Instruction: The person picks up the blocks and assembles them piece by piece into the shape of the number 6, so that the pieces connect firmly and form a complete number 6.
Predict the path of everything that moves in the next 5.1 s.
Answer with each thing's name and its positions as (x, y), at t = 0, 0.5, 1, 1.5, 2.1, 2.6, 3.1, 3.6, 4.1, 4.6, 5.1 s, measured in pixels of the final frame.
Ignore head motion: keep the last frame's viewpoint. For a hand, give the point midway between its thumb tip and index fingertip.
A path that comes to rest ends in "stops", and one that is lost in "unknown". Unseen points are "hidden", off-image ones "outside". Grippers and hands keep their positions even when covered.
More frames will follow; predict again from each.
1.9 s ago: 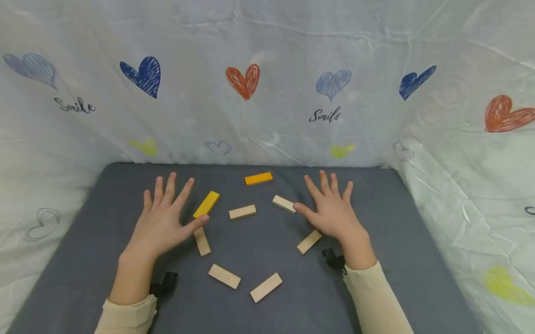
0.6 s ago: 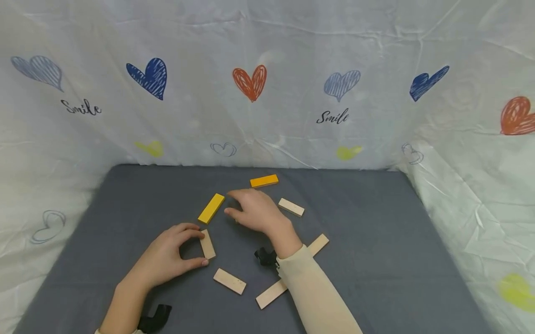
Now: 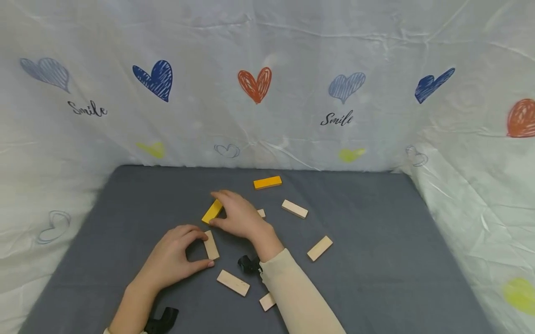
yellow block: (213, 211) (213, 211) (212, 211) (211, 210) (212, 210) (222, 200) stops
plain wooden block: (211, 245) (210, 244) (210, 243) (211, 242) (211, 241) (215, 234) stops
left hand: (208, 252) (208, 250) (208, 249) (208, 248) (208, 248) (212, 246) (215, 240) stops
right hand: (208, 208) (209, 207) (209, 208) (207, 207) (207, 205) (217, 197) (221, 197) (219, 201) (223, 199) (225, 197) (227, 196)

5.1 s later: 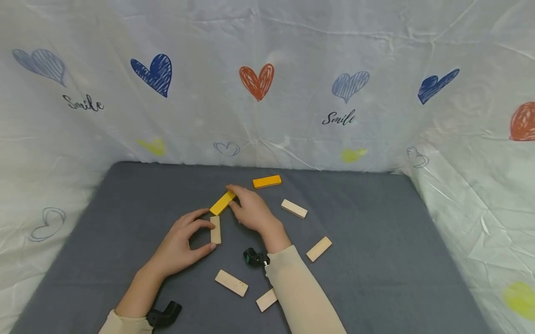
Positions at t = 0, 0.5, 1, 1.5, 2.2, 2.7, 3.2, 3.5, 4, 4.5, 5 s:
orange block: (267, 182) (267, 182) (267, 182) (267, 182) (267, 182) (267, 182) (266, 182) (265, 183) (264, 184) (259, 185) (257, 187)
right hand: (226, 194) (229, 194) (236, 189) (252, 179) (268, 176) (270, 178) (271, 179) (271, 180) (270, 180) (265, 182) (262, 183)

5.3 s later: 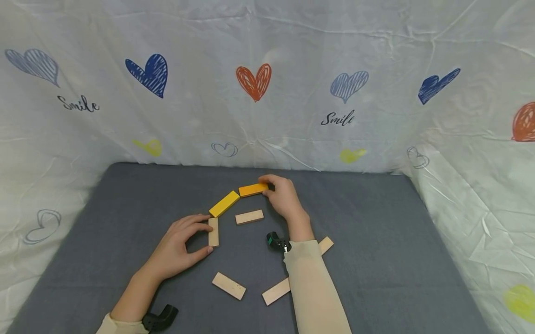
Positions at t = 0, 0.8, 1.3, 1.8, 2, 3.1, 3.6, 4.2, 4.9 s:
plain wooden block: (249, 217) (249, 217) (249, 217) (249, 217) (249, 217) (249, 217) (249, 217) (244, 215) (231, 217)
plain wooden block: (277, 291) (277, 291) (277, 291) (282, 289) stops
right hand: (259, 185) (258, 186) (257, 185) (252, 187) (250, 193) (245, 216) (245, 215) (241, 212) (229, 216)

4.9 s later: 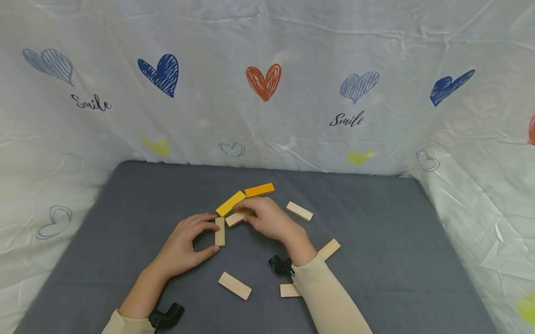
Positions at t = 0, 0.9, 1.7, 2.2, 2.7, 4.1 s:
right hand: (236, 215) (234, 218) (233, 219) (237, 211) (265, 200) (289, 205)

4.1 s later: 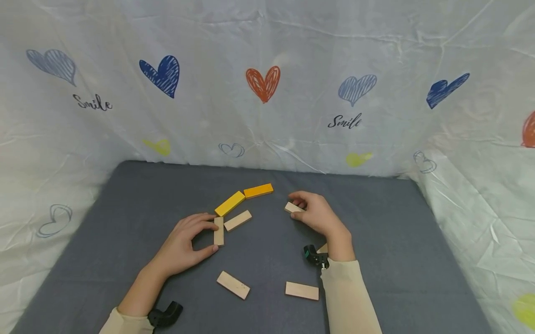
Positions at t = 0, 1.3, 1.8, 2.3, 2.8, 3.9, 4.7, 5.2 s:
plain wooden block: (296, 211) (290, 207) (279, 209) (272, 210) (266, 211) stops
right hand: (287, 205) (283, 202) (272, 205) (263, 207) (257, 209) (254, 212) stops

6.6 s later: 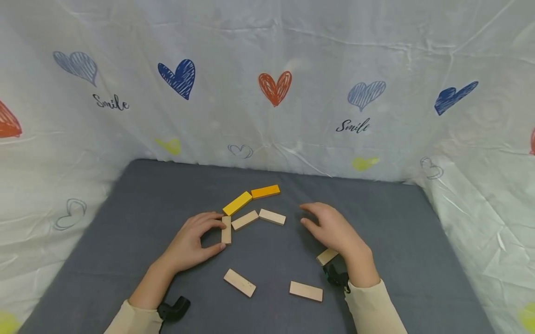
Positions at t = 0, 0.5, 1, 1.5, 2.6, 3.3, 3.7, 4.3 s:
plain wooden block: (328, 255) (328, 255) (330, 251) (331, 250) (330, 246) (322, 240) (311, 239) (299, 236)
right hand: (298, 215) (311, 232) (323, 244) (325, 247) (326, 244) (312, 238) (302, 237) (290, 237)

